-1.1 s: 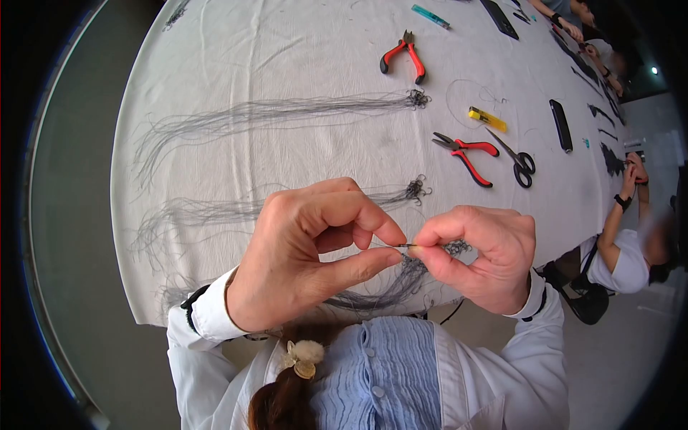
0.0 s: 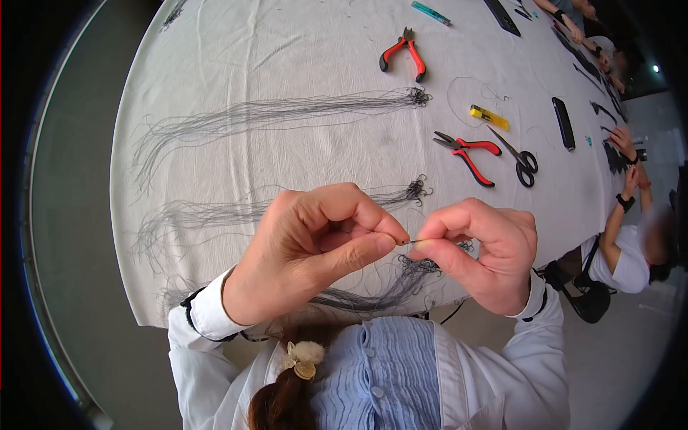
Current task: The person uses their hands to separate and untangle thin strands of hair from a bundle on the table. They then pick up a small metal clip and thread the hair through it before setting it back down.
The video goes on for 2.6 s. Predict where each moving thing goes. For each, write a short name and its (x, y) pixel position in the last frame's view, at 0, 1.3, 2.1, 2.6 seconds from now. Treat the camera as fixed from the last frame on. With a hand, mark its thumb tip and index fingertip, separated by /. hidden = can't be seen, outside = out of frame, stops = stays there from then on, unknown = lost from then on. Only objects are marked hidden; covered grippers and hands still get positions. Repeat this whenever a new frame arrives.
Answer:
small metal hook with thin line: (410, 242) (399, 225) (419, 229) (407, 233)
left hand: (391, 245)/(391, 243) (386, 241)/(372, 248) (400, 272)/(396, 242) (404, 268)/(376, 243)
right hand: (420, 243)/(428, 236) (412, 232)/(413, 221) (430, 234)/(433, 230) (426, 242)/(430, 235)

